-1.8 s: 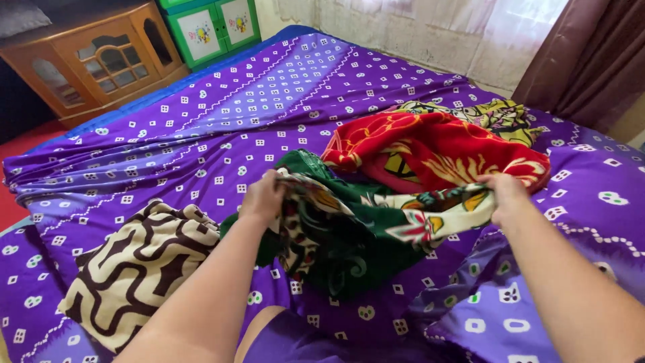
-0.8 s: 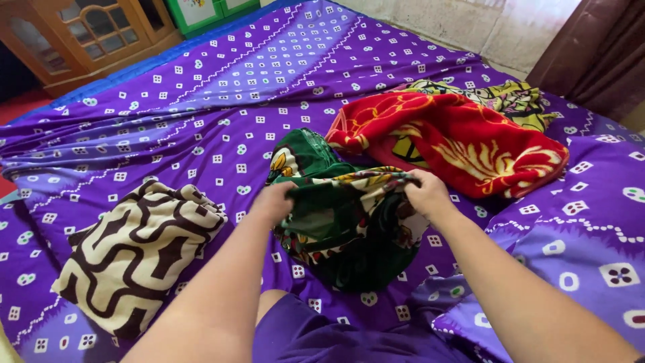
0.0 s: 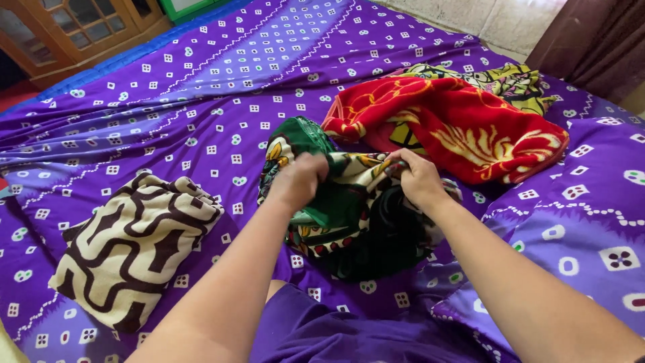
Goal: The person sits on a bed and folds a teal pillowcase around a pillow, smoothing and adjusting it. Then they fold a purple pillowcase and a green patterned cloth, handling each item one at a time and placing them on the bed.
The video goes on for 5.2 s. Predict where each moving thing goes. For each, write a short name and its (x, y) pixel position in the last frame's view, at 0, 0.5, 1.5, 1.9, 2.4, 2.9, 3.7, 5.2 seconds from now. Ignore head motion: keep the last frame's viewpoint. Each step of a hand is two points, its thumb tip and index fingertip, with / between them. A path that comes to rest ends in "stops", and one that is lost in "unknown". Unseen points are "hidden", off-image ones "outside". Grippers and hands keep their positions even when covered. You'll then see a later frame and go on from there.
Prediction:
green floral patterned cloth: (353, 207) (353, 207) (351, 217) (349, 216) (347, 220) (337, 205) (319, 206) (332, 216)
left hand: (315, 179)/(321, 178) (326, 145)/(318, 155) (353, 196)/(346, 170) (354, 194)/(344, 168) (338, 201)/(342, 177) (262, 143)/(281, 132) (114, 220)/(125, 201) (196, 221)/(201, 219)
right hand: (406, 169)/(387, 158) (405, 171)/(404, 179) (361, 181)/(357, 183) (356, 178)/(358, 158) (347, 196)/(341, 187) (367, 231)/(370, 224) (507, 205)/(508, 190) (459, 216)/(469, 220)

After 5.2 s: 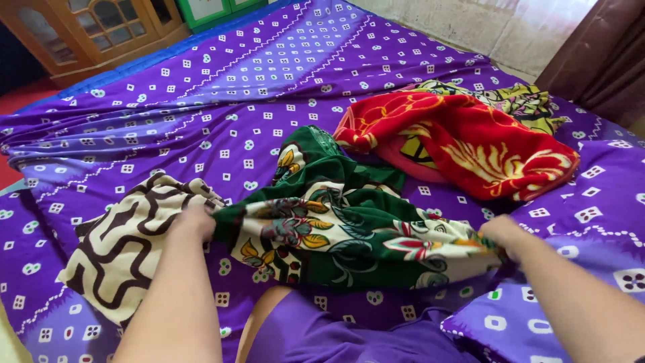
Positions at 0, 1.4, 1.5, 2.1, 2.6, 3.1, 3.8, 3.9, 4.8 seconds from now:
green floral patterned cloth: (343, 224) (356, 150) (349, 136) (340, 173) (356, 80) (341, 127) (338, 123) (338, 137) (320, 130)
left hand: (208, 223)/(213, 221) (317, 73)/(340, 46) (302, 61)/(322, 37) (273, 157)/(278, 147) outside (290, 106)/(279, 105) (239, 81)/(231, 84) (253, 110)/(237, 116) (201, 107)/(174, 106)
right hand: (469, 230)/(479, 235) (433, 92)/(429, 89) (433, 82)/(433, 84) (407, 162)/(412, 180) outside (412, 52)/(405, 68) (437, 71)/(435, 86) (428, 119)/(432, 131) (437, 133)/(445, 140)

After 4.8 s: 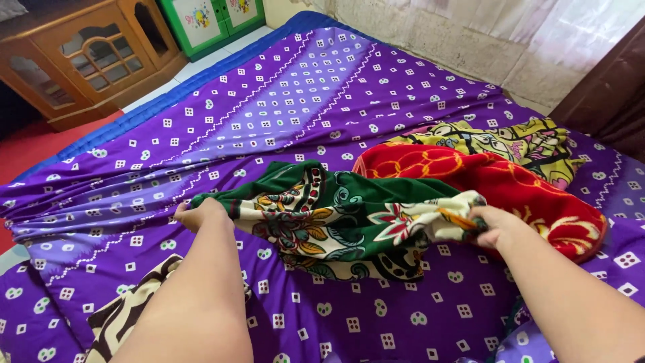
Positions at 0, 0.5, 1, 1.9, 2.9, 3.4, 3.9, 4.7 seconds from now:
green floral patterned cloth: (338, 220) (345, 219) (343, 221) (350, 223) (360, 225) (353, 229) (359, 204) (360, 208)
left hand: (212, 204)/(184, 206) (205, 212)/(205, 199) (168, 226)/(164, 218) (216, 205)/(212, 196) (380, 166)/(379, 165) (375, 204)/(357, 181) (379, 135)/(349, 128) (364, 167)/(371, 150)
right hand: (460, 217)/(467, 216) (484, 222)/(499, 218) (573, 273)/(568, 264) (510, 226)/(507, 224) (404, 209)/(409, 193) (371, 184)/(365, 170) (411, 216)/(415, 215) (362, 180)/(368, 177)

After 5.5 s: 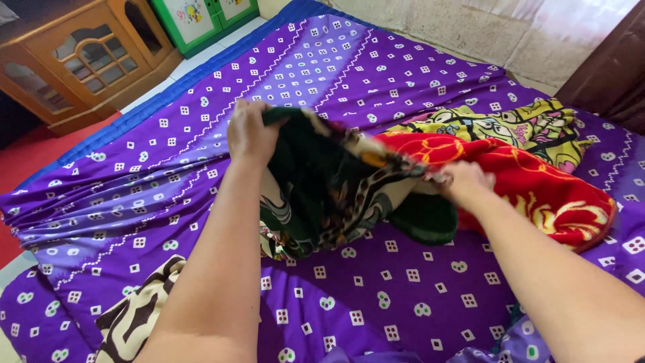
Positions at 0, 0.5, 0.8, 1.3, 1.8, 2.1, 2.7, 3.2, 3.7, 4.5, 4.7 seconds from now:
green floral patterned cloth: (333, 187) (317, 207) (326, 209) (330, 195) (326, 200) (319, 205) (327, 204) (327, 209) (328, 219) (326, 216) (329, 212)
left hand: (286, 120)/(271, 117) (308, 169)/(300, 159) (350, 165)/(344, 159) (325, 138)/(320, 139) (341, 142)/(332, 141) (348, 142)/(337, 145) (309, 168)/(299, 162) (275, 181)/(251, 178) (358, 208)/(346, 207) (305, 198)/(297, 192) (307, 194)/(300, 186)
right hand: (443, 180)/(443, 172) (388, 239)/(394, 212) (360, 240)/(379, 216) (412, 172)/(426, 174) (367, 216)/(373, 207) (338, 203)/(361, 168) (417, 188)/(413, 181) (408, 176)/(428, 191) (388, 210)/(386, 208) (408, 230)/(396, 213) (424, 211)/(411, 204)

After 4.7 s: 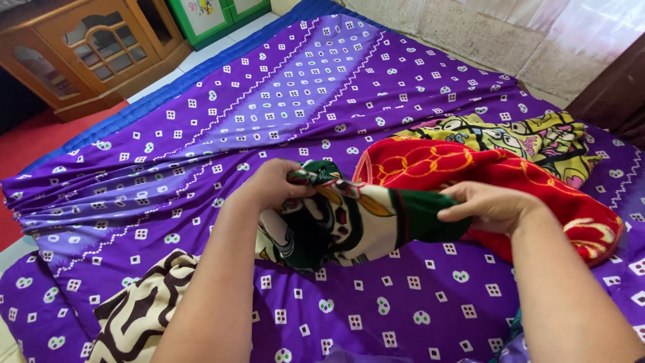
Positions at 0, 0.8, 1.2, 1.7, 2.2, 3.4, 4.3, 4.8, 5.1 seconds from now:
green floral patterned cloth: (338, 217) (329, 172) (349, 205) (347, 195) (332, 207) (363, 219) (376, 239) (352, 241) (351, 236)
left hand: (316, 198)/(309, 189) (209, 97)/(211, 112) (354, 151)/(348, 164) (273, 151)/(277, 155) (350, 173)/(351, 184) (326, 201)/(339, 192) (312, 224)/(288, 217) (258, 213)/(254, 207) (240, 223)/(256, 210)
right hand: (435, 222)/(421, 213) (499, 128)/(520, 133) (399, 171)/(404, 162) (476, 159)/(485, 168) (384, 181)/(387, 174) (476, 212)/(458, 198) (498, 216)/(484, 211) (485, 207)/(463, 187) (483, 186)/(468, 163)

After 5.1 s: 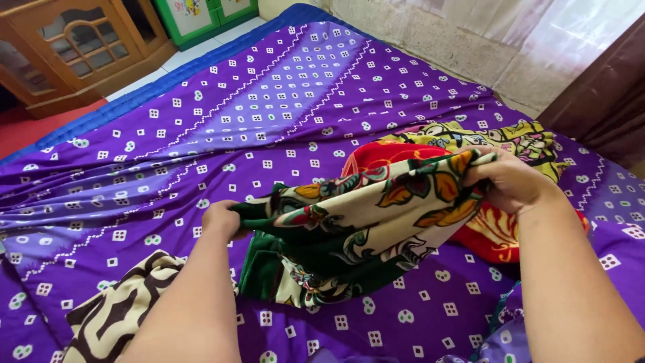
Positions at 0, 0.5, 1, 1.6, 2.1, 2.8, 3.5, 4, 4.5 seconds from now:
green floral patterned cloth: (338, 232) (330, 238) (326, 247) (331, 245) (325, 183) (342, 153) (322, 215) (324, 111) (327, 158)
left hand: (226, 220)/(243, 207) (226, 184)/(216, 189) (249, 211)/(271, 193) (244, 226)/(247, 218) (223, 131)/(217, 119) (229, 65)/(218, 44) (227, 199)/(211, 202) outside (214, 89)/(200, 102)
right hand: (463, 184)/(449, 162) (446, 195)/(430, 175) (424, 206)/(402, 196) (421, 223)/(415, 209) (452, 135)/(457, 119) (459, 80)/(457, 66) (420, 188)/(430, 192) (476, 57)/(481, 39) (466, 120)/(464, 111)

